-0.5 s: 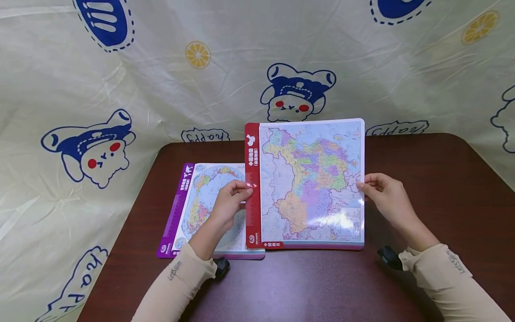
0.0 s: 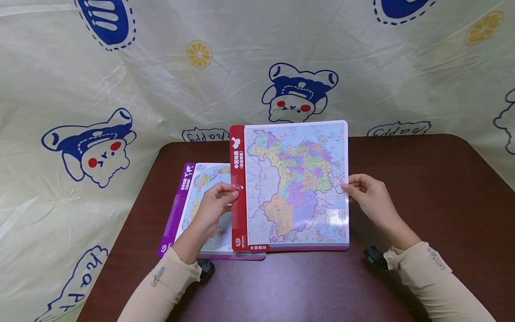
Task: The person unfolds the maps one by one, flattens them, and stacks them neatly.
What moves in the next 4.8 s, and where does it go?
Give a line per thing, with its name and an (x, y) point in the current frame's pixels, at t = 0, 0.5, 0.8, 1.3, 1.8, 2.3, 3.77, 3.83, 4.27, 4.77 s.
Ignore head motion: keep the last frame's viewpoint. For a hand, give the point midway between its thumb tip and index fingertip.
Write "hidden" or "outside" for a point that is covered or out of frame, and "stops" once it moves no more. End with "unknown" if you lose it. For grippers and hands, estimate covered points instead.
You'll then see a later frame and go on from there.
red-edged folding China map: (290, 187) (284, 188) (284, 189) (292, 186) (302, 182) (333, 171) (328, 162) stops
left hand: (246, 190) (240, 192) (240, 191) (235, 189) (226, 186) (213, 182) (200, 162) (200, 162) (200, 159) (201, 156)
right hand: (350, 184) (347, 183) (350, 182) (362, 175) (393, 170) (438, 167) unknown

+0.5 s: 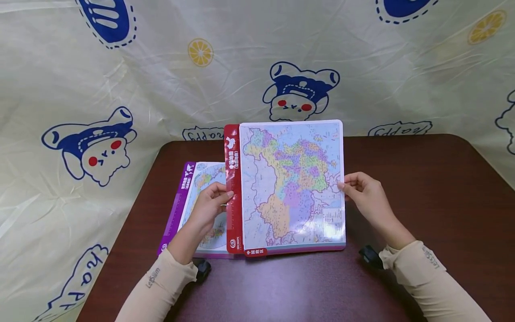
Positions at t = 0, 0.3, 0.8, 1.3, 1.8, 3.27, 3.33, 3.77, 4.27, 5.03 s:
red-edged folding China map: (285, 188) (285, 188) (292, 186) (303, 181) (335, 171) (329, 162) (328, 162) (328, 163) (326, 162) (324, 161)
left hand: (241, 191) (240, 190) (236, 188) (227, 185) (213, 181) (200, 161) (201, 161) (201, 158) stops
right hand: (348, 183) (351, 181) (363, 175) (394, 170) (440, 167) unknown

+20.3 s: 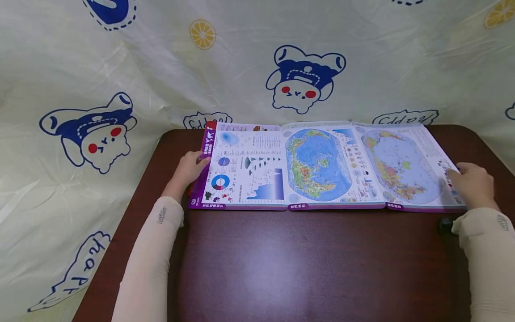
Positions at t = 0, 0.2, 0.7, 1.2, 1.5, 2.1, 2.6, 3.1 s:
left hand: (217, 156) (225, 163) (242, 195) (240, 198) unknown
right hand: (459, 166) (444, 163) (395, 184) (388, 197) unknown

